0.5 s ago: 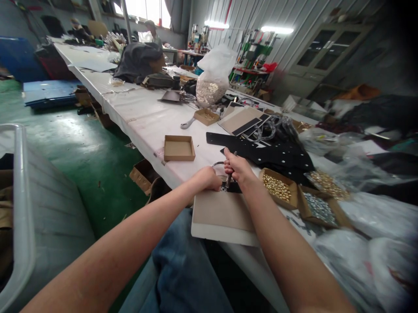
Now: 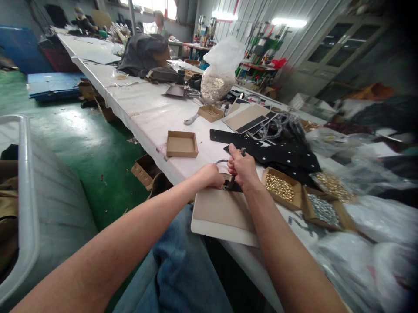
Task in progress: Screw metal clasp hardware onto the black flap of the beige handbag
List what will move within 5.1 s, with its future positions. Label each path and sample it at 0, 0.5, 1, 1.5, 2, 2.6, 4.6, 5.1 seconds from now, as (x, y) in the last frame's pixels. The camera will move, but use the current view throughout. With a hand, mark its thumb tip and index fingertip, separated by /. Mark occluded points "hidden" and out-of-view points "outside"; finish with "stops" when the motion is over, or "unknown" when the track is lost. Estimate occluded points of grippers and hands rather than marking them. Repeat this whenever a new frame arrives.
beige handbag panel with black flap and handle: (223, 209) (222, 210) (221, 211) (221, 210) (220, 208) (219, 208) (248, 224) (241, 220)
black-handled screwdriver: (236, 169) (230, 169) (230, 168) (236, 171) (242, 177) (238, 179) hidden (266, 193)
left hand: (220, 190)/(218, 183) (219, 190)/(219, 183) (220, 191)/(217, 185) (218, 191)/(217, 184) (220, 190)/(217, 185) (219, 189)/(216, 186) (235, 214)/(231, 203) (238, 213)/(235, 203)
right hand: (227, 142)/(236, 156) (224, 138)/(232, 153) (218, 142)/(229, 154) (232, 145)/(238, 163) (251, 150)/(246, 175) (243, 154)/(239, 175) unknown

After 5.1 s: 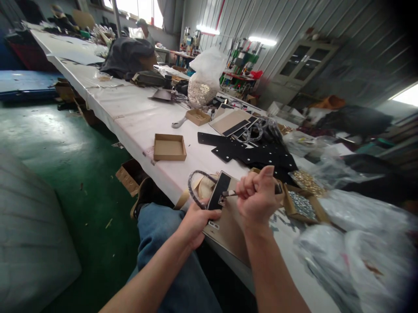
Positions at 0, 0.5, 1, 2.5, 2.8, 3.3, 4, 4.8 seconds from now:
beige handbag panel with black flap and handle: (230, 221) (226, 216) (220, 215) (226, 218) (227, 221) (230, 220) (233, 215) (235, 221)
black-handled screwdriver: (251, 191) (241, 189) (229, 184) (225, 184) (228, 186) (238, 189) (240, 186) (253, 193)
left hand: (226, 214)/(224, 204) (226, 208)/(223, 201) (218, 194)/(219, 195) (219, 201)/(219, 197) (219, 201)/(217, 193) (223, 200)/(220, 198) (226, 197)/(222, 196) (229, 198)/(225, 197)
right hand: (268, 164)/(256, 192) (249, 163)/(245, 189) (232, 158)/(234, 184) (219, 161)/(231, 183) (232, 162)/(239, 185) (265, 161)/(253, 188) (254, 161)/(248, 187) (268, 169)/(259, 197)

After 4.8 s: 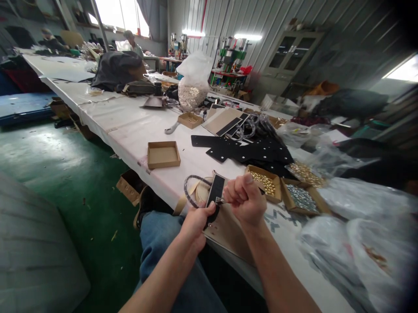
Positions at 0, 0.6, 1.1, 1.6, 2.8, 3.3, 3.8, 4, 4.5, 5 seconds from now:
beige handbag panel with black flap and handle: (229, 224) (229, 223) (236, 221) (234, 223) (234, 224) (234, 220) (230, 225) (225, 228) (228, 221) (227, 221)
black-handled screwdriver: (238, 197) (234, 193) (263, 196) (247, 192) (246, 191) (246, 192) (209, 184) (215, 186) (237, 192) (225, 185)
left hand: (220, 202)/(218, 200) (220, 201)/(217, 199) (220, 203)/(218, 202) (222, 201)/(220, 199) (221, 200)/(219, 199) (219, 201)/(219, 200) (217, 202)/(215, 197) (218, 202)/(208, 191) (214, 203)/(213, 202) (216, 203)/(214, 199)
right hand: (247, 173)/(245, 200) (235, 171)/(238, 197) (291, 165)/(277, 194) (257, 164)/(250, 191) (254, 165)/(251, 193) (253, 166)/(252, 192) (187, 165)/(199, 175) unknown

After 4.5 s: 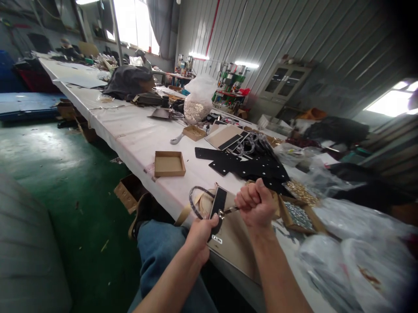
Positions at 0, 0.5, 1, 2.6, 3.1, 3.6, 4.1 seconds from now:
black-handled screwdriver: (246, 205) (235, 198) (239, 199) (251, 206) (264, 218) (235, 204) (219, 196)
right hand: (259, 179)/(259, 203) (233, 174)/(240, 195) (236, 171)/(243, 192) (250, 182)/(252, 207) (276, 191)/(274, 215) (226, 178)/(237, 198) (203, 176)/(216, 188)

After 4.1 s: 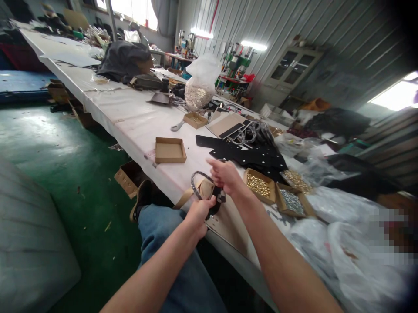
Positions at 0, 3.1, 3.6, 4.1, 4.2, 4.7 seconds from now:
beige handbag panel with black flap and handle: (231, 219) hidden hidden (241, 208) (241, 214) (233, 212)
black-handled screwdriver: (221, 180) hidden hidden hidden (268, 183) (247, 184)

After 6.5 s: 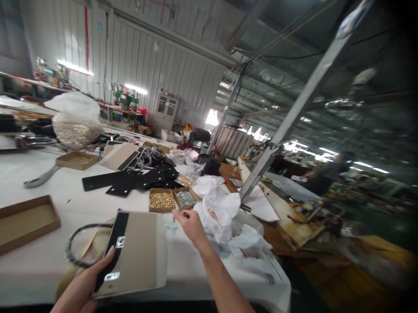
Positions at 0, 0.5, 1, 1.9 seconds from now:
beige handbag panel with black flap and handle: (133, 250) (123, 279) (131, 269) (124, 304)
black-handled screwdriver: (184, 215) (179, 237) (160, 225) (175, 240)
left hand: (123, 252)/(123, 244) (96, 273)/(104, 261) (104, 255)/(112, 253) outside
right hand: (175, 209)/(184, 222) (170, 233)/(180, 239) (147, 227)/(152, 216) (158, 269)/(163, 252)

